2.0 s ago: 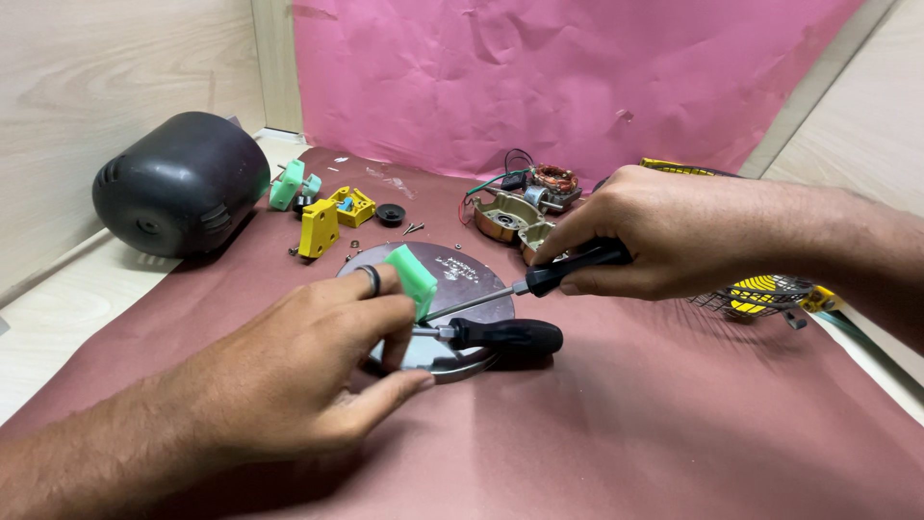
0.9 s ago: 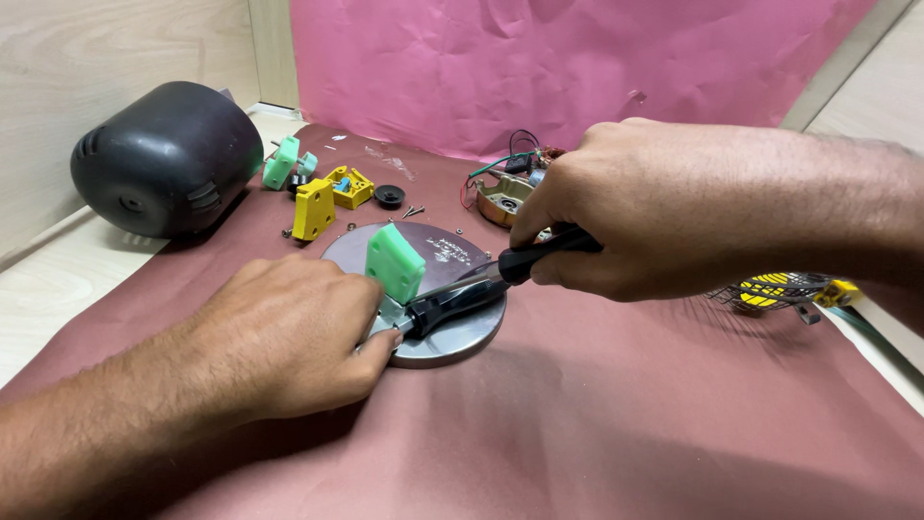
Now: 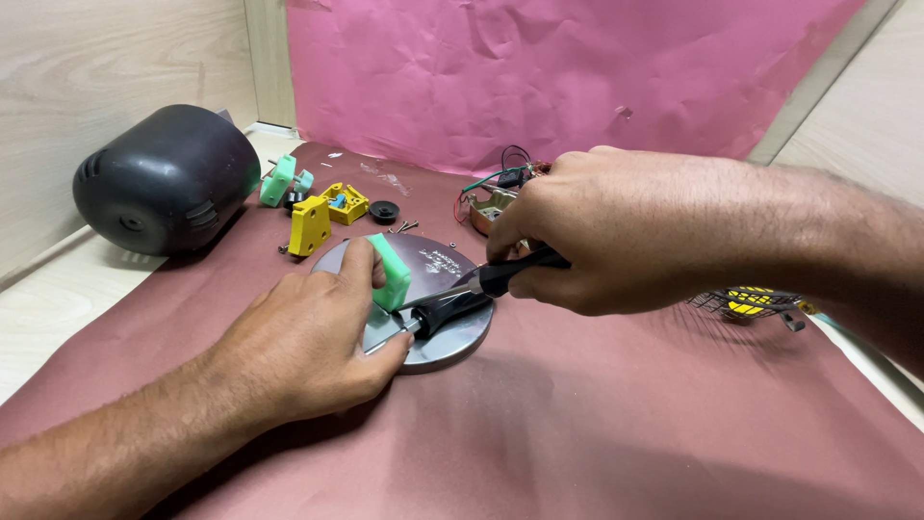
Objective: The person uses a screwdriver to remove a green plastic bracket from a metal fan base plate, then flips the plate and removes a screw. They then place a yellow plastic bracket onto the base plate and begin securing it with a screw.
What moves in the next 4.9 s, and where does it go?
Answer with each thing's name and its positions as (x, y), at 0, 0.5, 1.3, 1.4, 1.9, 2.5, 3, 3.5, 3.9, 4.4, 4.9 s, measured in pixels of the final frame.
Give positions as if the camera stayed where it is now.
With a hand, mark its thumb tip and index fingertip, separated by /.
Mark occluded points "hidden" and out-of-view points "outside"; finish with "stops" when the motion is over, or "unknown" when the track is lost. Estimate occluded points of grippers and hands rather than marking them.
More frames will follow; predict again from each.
green plastic bracket half: (388, 272) (378, 268) (387, 262) (385, 263) (382, 264) (384, 260) (391, 263) (421, 286) (443, 294) (454, 292) (461, 288)
black-handled flathead screwdriver: (488, 279) (489, 277) (479, 292) (479, 296) (483, 318) (484, 337) (531, 291) (474, 260) (535, 246) (582, 396) (530, 401)
black-handled Phillips screwdriver: (416, 322) (384, 341) (403, 325) (405, 328) (408, 330) (418, 329) (405, 329) (498, 332) (542, 282) stops
round metal base plate: (403, 300) (398, 298) (403, 293) (402, 295) (402, 292) (409, 289) (412, 290) (422, 304) (423, 304) (438, 301) (438, 300)
left hand: (401, 338)/(363, 281) (398, 377)/(330, 297) (426, 320)/(364, 215) (427, 321)/(364, 215) (431, 329)/(359, 209) (432, 329)/(356, 206) (432, 311)/(369, 224) (427, 293)/(402, 280) (450, 322)/(426, 288) (452, 315)/(472, 258) (455, 338)/(477, 251)
right hand: (520, 289)/(513, 272) (505, 291)/(479, 274) (531, 301)/(494, 302) (541, 310)/(518, 310) (540, 344)/(490, 321) (533, 385)/(480, 327) (537, 343)/(531, 266) (480, 324)/(475, 241) (558, 294)/(544, 236) (628, 445)/(591, 379) (558, 459)/(539, 387)

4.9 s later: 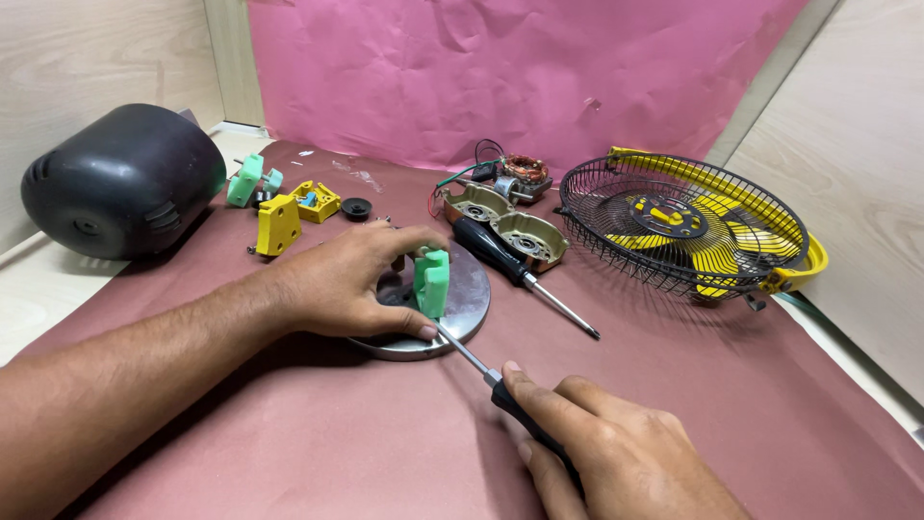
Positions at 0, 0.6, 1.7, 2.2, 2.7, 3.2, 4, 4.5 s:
green plastic bracket half: (432, 283) (432, 281) (433, 278) (435, 273) (435, 273) (432, 267) (501, 295) (534, 320)
black-handled flathead screwdriver: (502, 391) (487, 392) (492, 397) (484, 386) (487, 381) (493, 360) (479, 268) (614, 293)
left hand: (426, 333)/(447, 246) (433, 330)/(446, 253) (436, 328)/(442, 249) (429, 342)/(434, 230) (429, 352)/(428, 238) (437, 348)/(433, 266) (438, 361)/(453, 260) (430, 336)/(439, 269)
right hand: (531, 447)/(511, 377) (510, 450)/(497, 375) (518, 478)/(496, 399) (513, 474)/(491, 390) (512, 460)/(494, 393) (541, 440)/(500, 365) (549, 295)/(490, 263) (661, 356)/(645, 304)

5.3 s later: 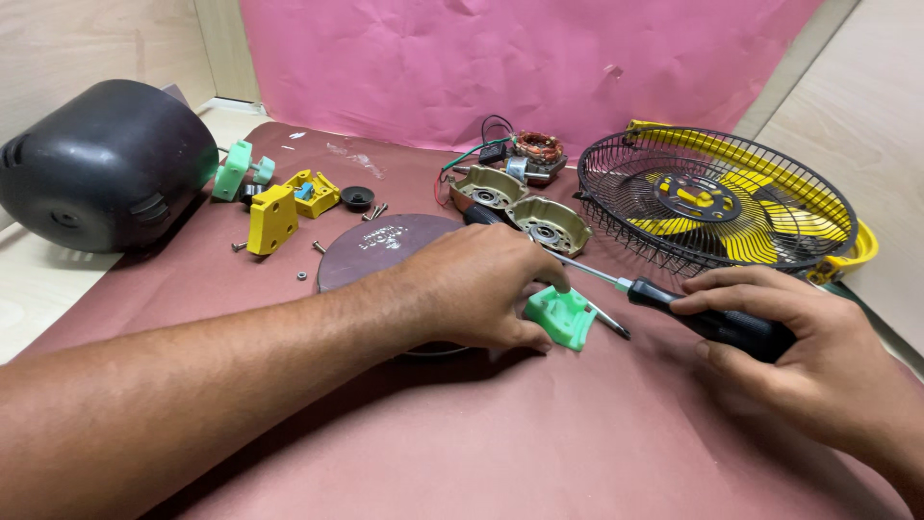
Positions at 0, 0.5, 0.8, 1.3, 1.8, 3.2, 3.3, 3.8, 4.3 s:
green plastic bracket half: (560, 316) (544, 214) (540, 215) (325, 97) (292, 169) stops
black-handled flathead screwdriver: (642, 292) (637, 303) (632, 306) (635, 305) (664, 283) (515, 169) (509, 166) (499, 153) (508, 139)
round metal base plate: (401, 282) (401, 282) (401, 282) (401, 282) (412, 293) (441, 306) stops
left hand: (543, 346)/(554, 292) (526, 190)/(545, 227) (516, 183)/(541, 223) (329, 113)/(303, 95) (442, 333)/(434, 246) (445, 382)/(444, 261) (444, 381)/(449, 265) (447, 372)/(457, 242) (528, 133)/(535, 175)
right hand: (706, 353)/(686, 302) (688, 346)/(666, 298) (615, 322)/(600, 261) (644, 328)/(627, 275) (671, 304)/(661, 280) (475, 154)/(514, 205) (465, 158)/(503, 208) (457, 149)/(496, 200) (476, 192)/(463, 216)

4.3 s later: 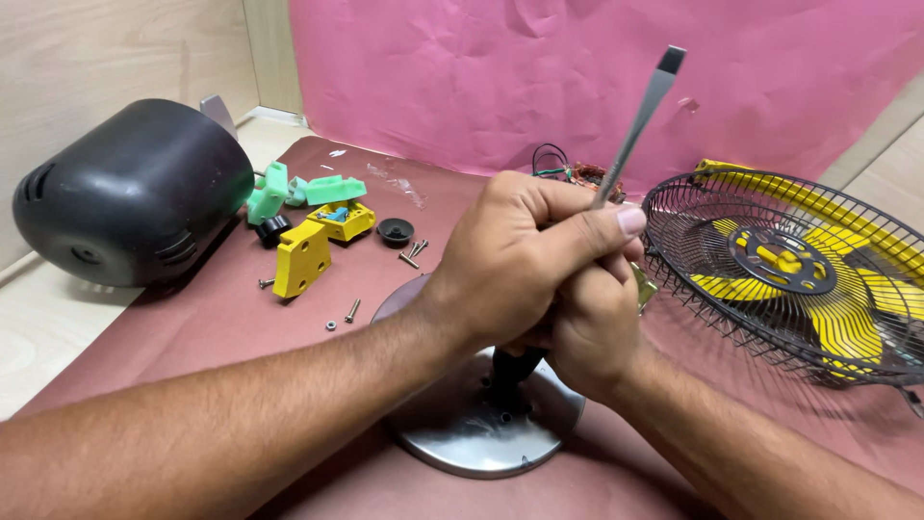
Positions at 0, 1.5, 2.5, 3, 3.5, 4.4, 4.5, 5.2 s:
black-handled flathead screwdriver: (595, 209) (803, 482) hidden hidden hidden hidden hidden hidden
yellow plastic bracket half: (302, 260) (302, 260) (307, 266) (295, 263) (295, 251) (395, 253) (437, 264) (497, 277)
yellow plastic bracket half with round boss: (344, 221) (344, 221) (344, 221) (344, 235) (368, 253) (447, 239) (489, 252) (572, 280)
left hand: (632, 217)/(630, 261) outside/(482, 339) (307, 284)/(297, 226) (292, 288)/(288, 254) (286, 252)/(306, 200) (400, 266)/(407, 215) (442, 268)/(452, 216) (519, 357)/(508, 240)
right hand: (544, 260)/(526, 287) (727, 437)/(729, 397) (496, 356)/(494, 314) (339, 264)/(335, 240) (371, 224)/(368, 225) (466, 269)/(441, 193) (513, 286)/(479, 201) (643, 307)/(562, 242)

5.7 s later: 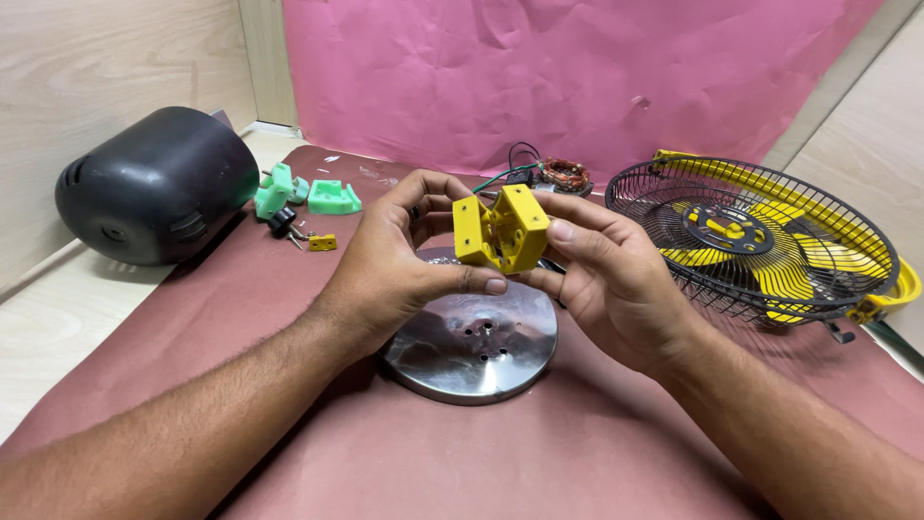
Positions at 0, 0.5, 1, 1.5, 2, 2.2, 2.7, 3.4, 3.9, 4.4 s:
yellow plastic bracket half with round boss: (517, 228) (502, 233) stops
left hand: (499, 288)/(475, 203) (503, 288)/(480, 211) (501, 283)/(496, 208) (493, 289)/(492, 208) (492, 287)/(497, 207) (493, 291)/(497, 204) (499, 295)/(498, 204) (476, 269)/(492, 208) (494, 293)/(503, 194) (497, 293)/(504, 207)
right hand: (558, 226)/(522, 195) (519, 266)/(509, 200) (516, 268)/(506, 205) (511, 284)/(499, 199) (514, 287)/(506, 195) (509, 289)/(518, 193) (515, 285)/(523, 201) (512, 289)/(519, 202) (514, 287)/(521, 206) (513, 288)/(519, 210)

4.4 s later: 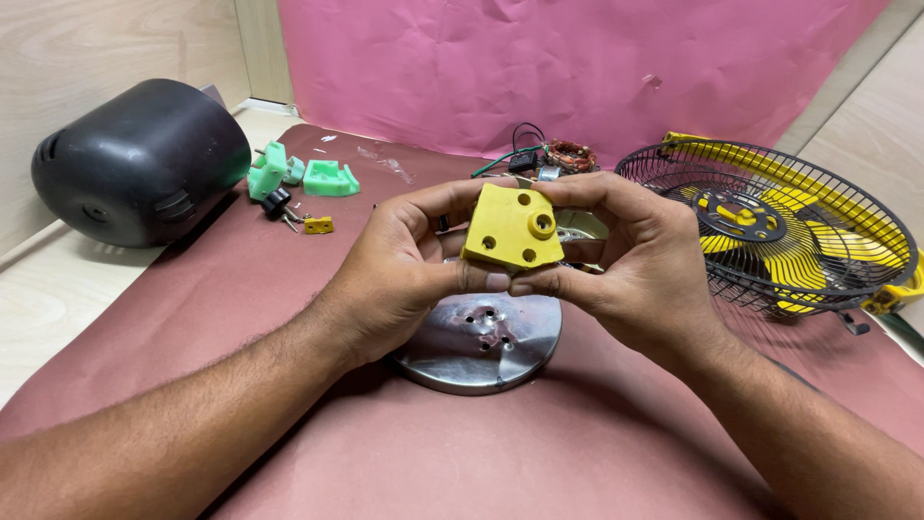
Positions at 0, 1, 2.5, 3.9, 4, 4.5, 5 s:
yellow plastic bracket half with round boss: (513, 227) (515, 238) (509, 241) (528, 221) (532, 221) (528, 216) (524, 219)
left hand: (506, 284)/(513, 191) (502, 291)/(515, 198) (491, 283)/(515, 199) (510, 269)/(503, 156) (508, 274)/(509, 156) (499, 260)/(501, 181) (502, 260)/(499, 186)
right hand: (522, 278)/(530, 194) (523, 294)/(535, 206) (516, 251)/(525, 198) (537, 229)/(532, 174) (543, 224)/(532, 174) (522, 270)/(521, 173) (519, 267)/(522, 179)

